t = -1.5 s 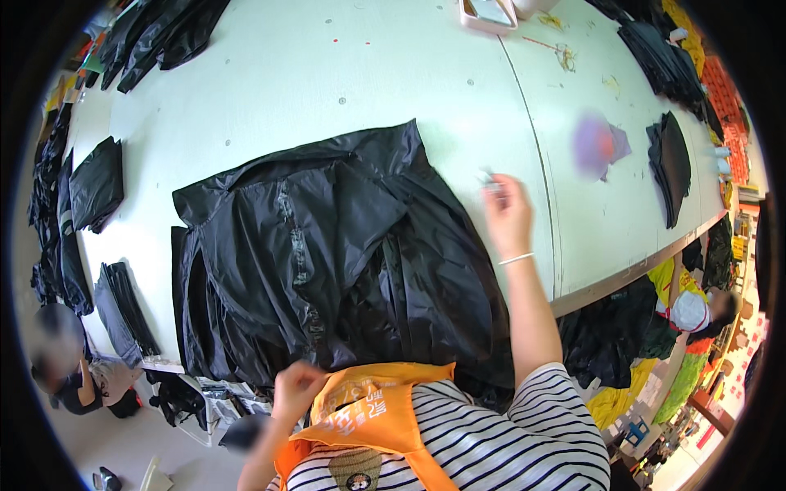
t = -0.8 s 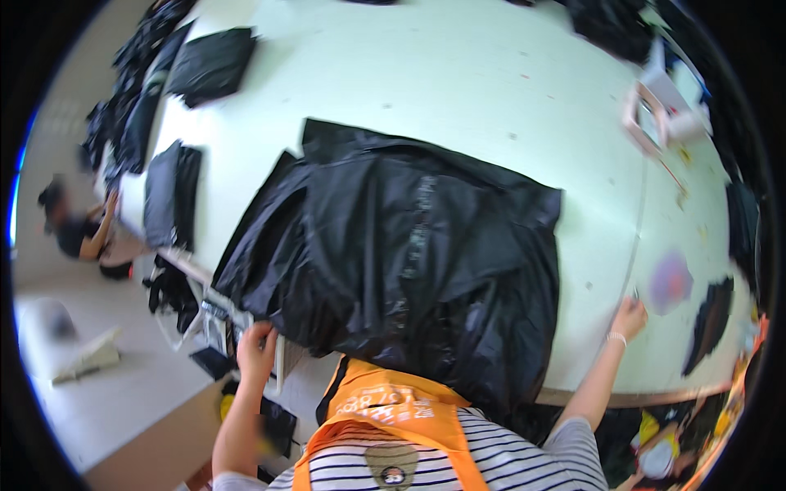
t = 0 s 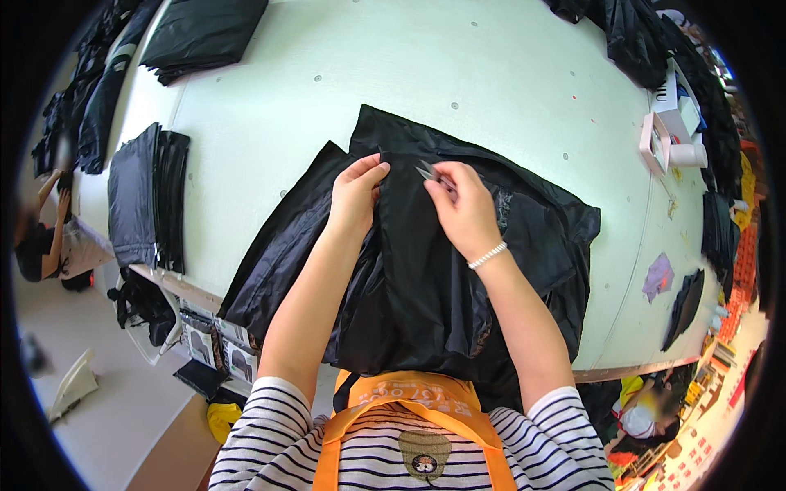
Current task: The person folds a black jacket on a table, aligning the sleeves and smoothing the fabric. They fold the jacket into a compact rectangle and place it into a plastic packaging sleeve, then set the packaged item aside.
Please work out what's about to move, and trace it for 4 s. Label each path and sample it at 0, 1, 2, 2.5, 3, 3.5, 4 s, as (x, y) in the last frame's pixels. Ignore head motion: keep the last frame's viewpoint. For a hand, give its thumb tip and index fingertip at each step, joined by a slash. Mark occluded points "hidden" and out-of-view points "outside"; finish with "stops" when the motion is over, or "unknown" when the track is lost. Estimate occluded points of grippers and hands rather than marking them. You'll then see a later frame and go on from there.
black hooded jacket: (424, 252) (433, 257) (438, 259) (438, 260) (438, 260) (442, 265) (431, 267)
pink thread snips: (436, 178) (424, 160) (431, 138) (430, 162) (426, 158) (438, 150) (432, 210)
left hand: (385, 165)/(384, 157) (394, 163)/(391, 155) (403, 161)/(397, 155) (404, 160)/(394, 158) (405, 164)/(398, 162) (415, 171)/(408, 170) (332, 164)/(322, 153)
right hand: (433, 185)/(441, 174) (417, 164)/(423, 161) (413, 142)/(416, 149) (428, 162)/(440, 166) (424, 159)/(438, 167) (437, 151)/(452, 158) (420, 213)/(427, 205)

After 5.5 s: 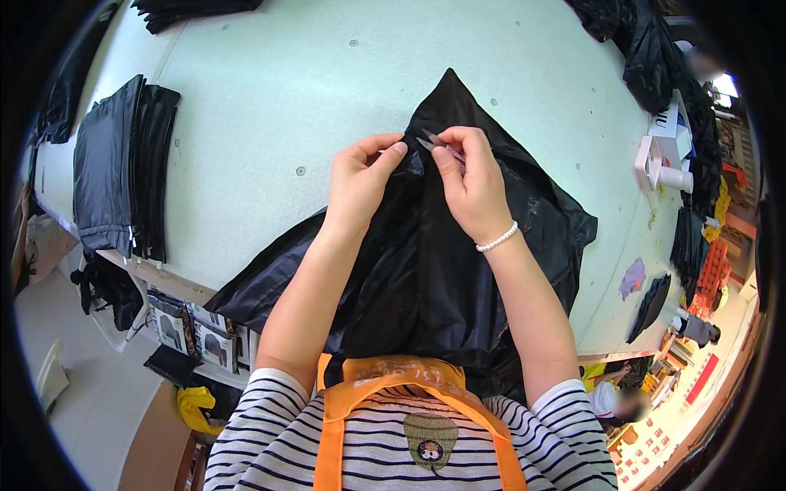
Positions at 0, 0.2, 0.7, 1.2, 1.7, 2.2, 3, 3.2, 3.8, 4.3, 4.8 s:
black hooded jacket: (420, 245) (419, 246) (418, 246) (421, 245) (440, 246) (440, 246) (440, 246) (440, 246) (456, 249) (454, 274) (432, 270)
pink thread snips: (440, 146) (433, 141) (433, 131) (482, 128) (541, 215) (563, 339) (593, 311) stops
left hand: (401, 147)/(403, 141) (404, 145)/(407, 139) (404, 145)/(406, 140) (414, 157)/(412, 149) (321, 159)/(303, 130) (379, 317)/(368, 289) (520, 321)/(545, 287) (500, 318)/(526, 272) (490, 306)/(506, 252) (546, 219)/(546, 216) (524, 212)/(522, 206)
right hand: (432, 151)/(446, 141) (420, 149)/(438, 138) (424, 138)/(437, 133) (459, 121)/(461, 125) (526, 212)/(532, 205) (562, 337)/(559, 334) (577, 293)/(589, 284) (545, 290)/(556, 276) (592, 278)/(599, 274) (608, 277)/(624, 265) (647, 170)/(648, 166)

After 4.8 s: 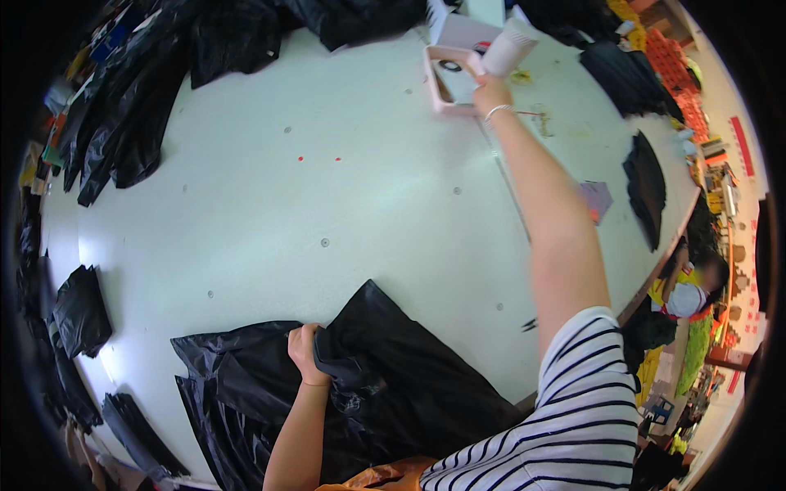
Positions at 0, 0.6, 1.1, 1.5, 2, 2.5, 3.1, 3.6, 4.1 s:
black hooded jacket: (350, 393) (346, 407) (346, 402) (354, 388) (346, 374) (343, 401) (338, 425) (344, 416) (337, 401)
yellow rubber band: hidden hidden hidden hidden (457, 304) (337, 470) (322, 482) (328, 471) (329, 489)
left hand: (327, 332)/(320, 329) (329, 339)/(320, 337) (328, 333)/(322, 331) (335, 329)/(326, 323) (327, 317)/(323, 308) (327, 423)/(307, 419) (338, 467)/(334, 455) (337, 444)/(318, 442) (340, 428)/(324, 421)
right hand: (473, 86)/(472, 80) (451, 65)/(448, 63) (444, 83)/(443, 85) (472, 61)/(476, 68) (468, 310)/(454, 263) (339, 479)/(318, 455) (322, 490)/(318, 474) (335, 485)/(346, 465) outside

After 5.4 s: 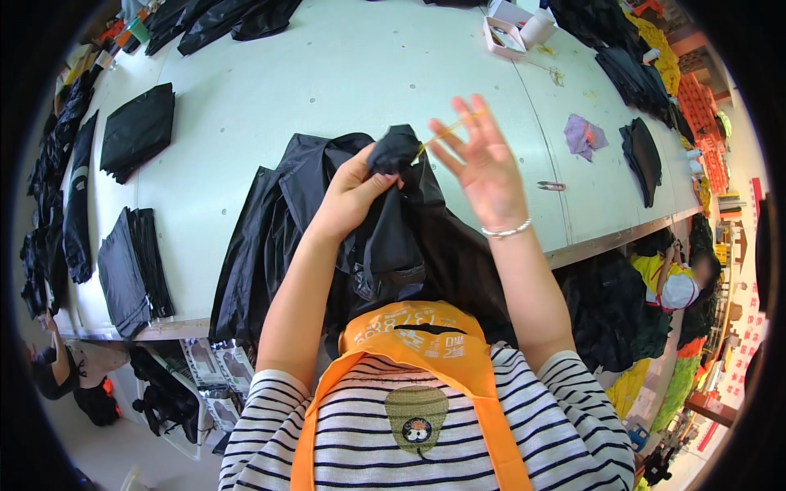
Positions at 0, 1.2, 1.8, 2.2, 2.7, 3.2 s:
yellow rubber band: (445, 130) (417, 172) (449, 168) (397, 199) (410, 182) (438, 167)
left hand: (394, 173)/(402, 161) (384, 182)/(379, 169) (403, 201)/(399, 176) (389, 210)/(394, 190) (368, 179)/(371, 171) (404, 194)/(407, 173)
right hand: (475, 136)/(476, 97) (433, 198)/(448, 182) (475, 161)/(465, 112) (401, 218)/(402, 181) (451, 209)/(461, 201) (456, 140)/(452, 121)

